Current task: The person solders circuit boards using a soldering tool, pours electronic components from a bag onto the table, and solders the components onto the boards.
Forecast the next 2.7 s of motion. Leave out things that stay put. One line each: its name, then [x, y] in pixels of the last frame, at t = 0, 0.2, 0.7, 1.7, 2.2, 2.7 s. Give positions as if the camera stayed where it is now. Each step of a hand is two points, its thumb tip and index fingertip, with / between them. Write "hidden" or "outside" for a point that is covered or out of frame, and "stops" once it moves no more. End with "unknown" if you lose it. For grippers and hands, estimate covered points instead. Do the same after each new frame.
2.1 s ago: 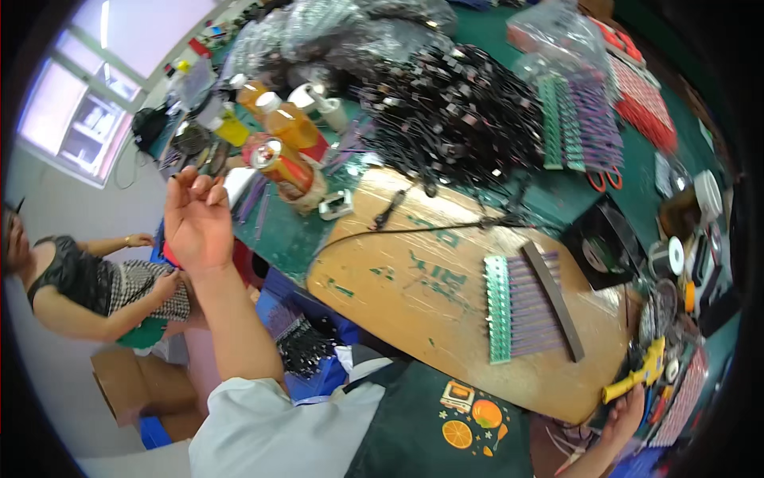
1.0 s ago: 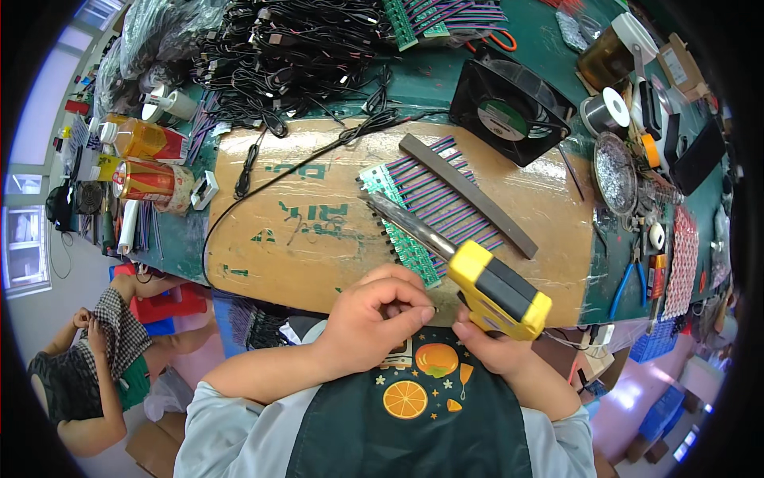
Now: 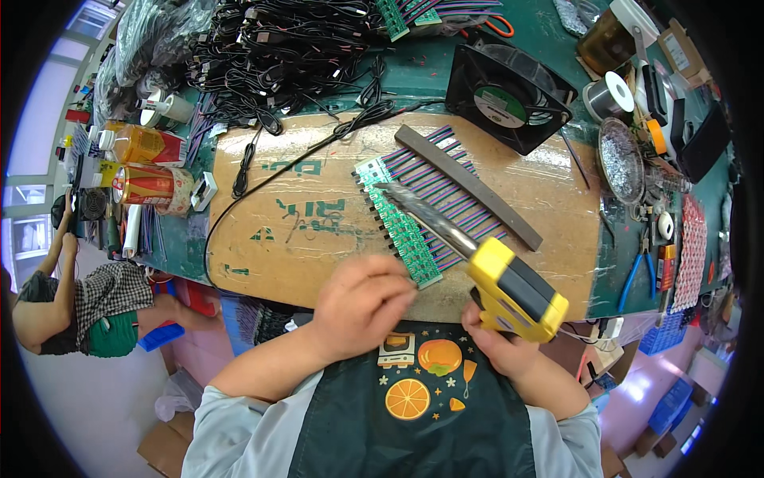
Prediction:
yellow soldering gun: [499, 270] [518, 292] [514, 328] [513, 327] stops
small black electronic component: [412, 280] [400, 269] stops
left hand: [410, 298]/[410, 290] [393, 275]/[389, 268] [395, 270]/[396, 264] unknown
right hand: [465, 339]/[469, 306] [490, 351]/[488, 318] [491, 365]/[495, 356] [490, 360]/[495, 347] [491, 360]/[495, 345] [488, 361]/[492, 337]

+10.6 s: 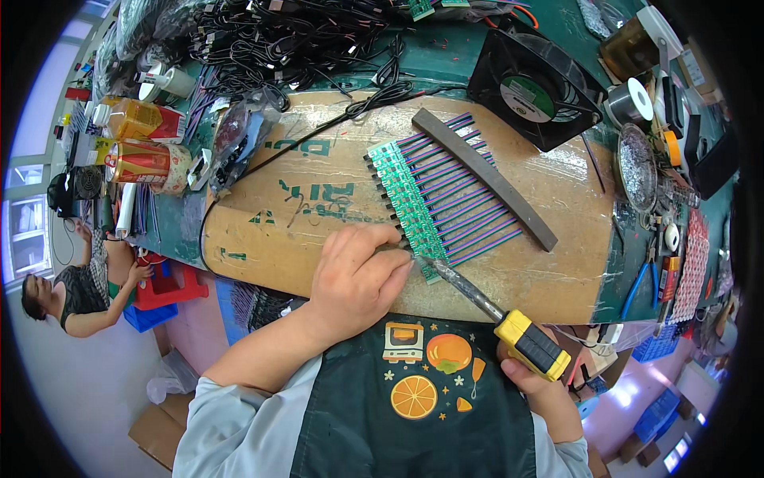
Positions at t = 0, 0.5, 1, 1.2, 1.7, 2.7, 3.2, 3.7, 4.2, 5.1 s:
yellow soldering gun: [519, 333] [517, 333] [516, 334] [538, 328] [597, 291] [590, 279] stops
translucent antistatic bag: [241, 139] [241, 139] [241, 139] [241, 139] [241, 139] [251, 137] [230, 126] [233, 130] [234, 133] [193, 108]
pile of small black components: hidden hidden hidden hidden hidden [298, 141] [294, 144] [291, 154] [294, 162] [301, 158]
right hand: [493, 366]/[498, 342] [494, 365]/[496, 344] [495, 363]/[498, 347] [507, 363]/[509, 354] [571, 331]/[566, 283] [566, 320]/[558, 277] stops

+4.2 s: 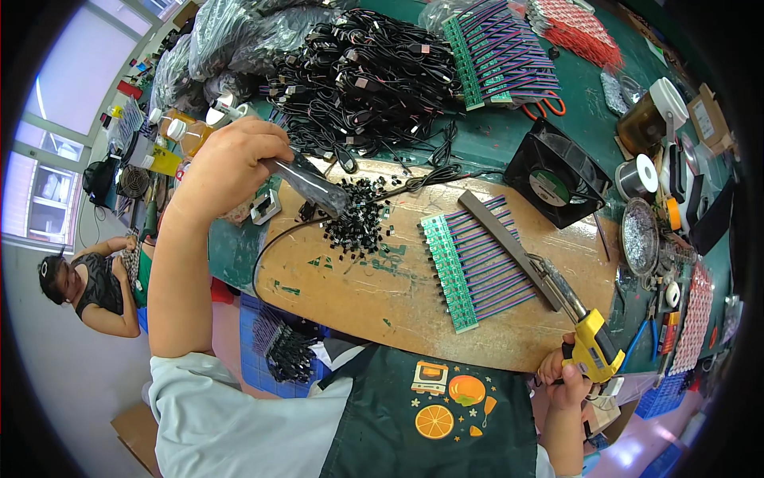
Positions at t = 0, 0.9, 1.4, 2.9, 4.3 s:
translucent antistatic bag: [310, 185] [271, 152] [126, 196] [188, 223] [188, 223]
long black power cord: [315, 221] [315, 221] [315, 221] [340, 189] [343, 188]
left hand: [265, 167]/[282, 157] [255, 171]/[257, 161] [138, 224]/[142, 206] [318, 211]/[328, 201] [336, 226]/[335, 214]

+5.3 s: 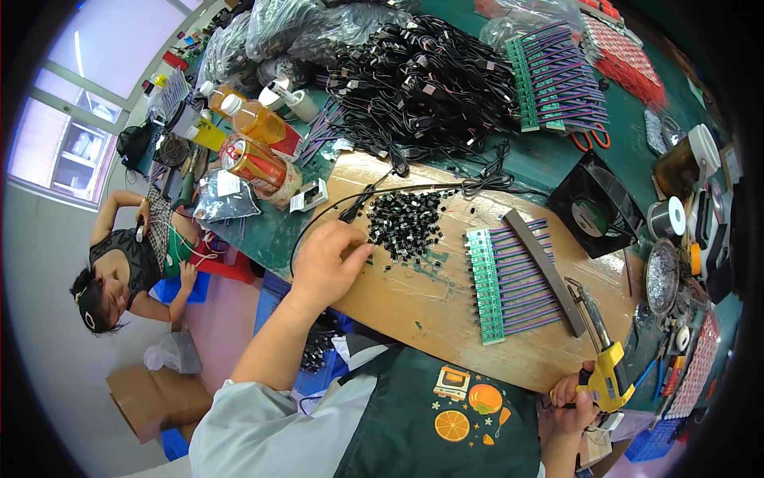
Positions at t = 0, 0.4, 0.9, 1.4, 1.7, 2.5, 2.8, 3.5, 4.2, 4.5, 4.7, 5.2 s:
yellow soldering gun: [609, 366] [608, 369] [625, 387] [662, 374] [584, 396] [528, 355] [529, 358] [536, 406] [531, 402] stops
small black electronic component: [371, 245] [394, 267] hidden hidden hidden [497, 384] [498, 384] [477, 331] stops
left hand: [365, 246]/[359, 240] [387, 271]/[386, 265] [402, 268]/[408, 262] [407, 274]/[411, 266] [464, 362]/[465, 353] [484, 389]/[493, 382] [483, 389]/[495, 382] [466, 331]/[471, 328] stops
right hand: [581, 394]/[585, 359] [579, 397]/[584, 360] [595, 409]/[603, 374] [635, 379]/[649, 366] [548, 405]/[559, 383] [490, 390]/[494, 383] [491, 392]/[496, 383] [512, 428]/[516, 410] stops

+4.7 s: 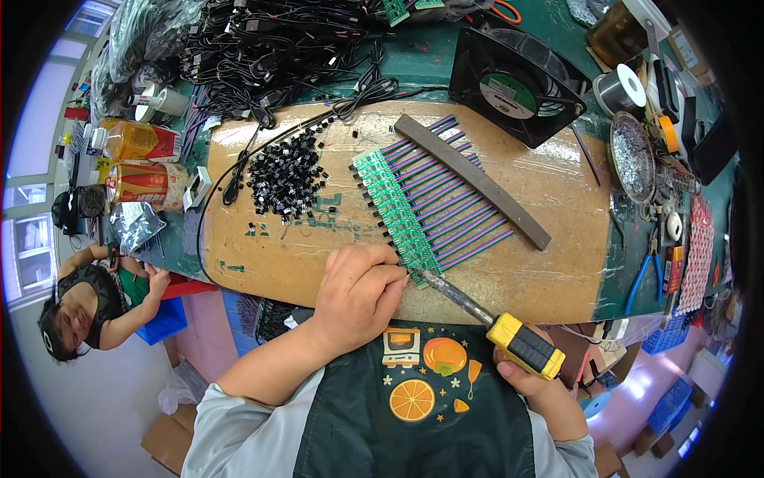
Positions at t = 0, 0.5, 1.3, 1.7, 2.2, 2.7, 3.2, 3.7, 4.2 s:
yellow soldering gun: [512, 336] [512, 336] [512, 339] [515, 337] [513, 334] [515, 335] [669, 318] [600, 306] [549, 324]
left hand: [399, 279]/[400, 274] [399, 279]/[400, 274] [400, 278]/[401, 274] [400, 278]/[400, 274] [401, 278]/[399, 274] [400, 278]/[401, 274] [393, 281]/[393, 275] [332, 219]/[330, 210] [370, 271]/[367, 258]
right hand: [491, 368]/[495, 344] [493, 369]/[494, 344] [493, 372]/[495, 349] [495, 369]/[495, 347] [493, 367]/[495, 346] [497, 368]/[496, 348] [632, 321]/[642, 278] [568, 340]/[574, 291] [503, 359]/[513, 346]

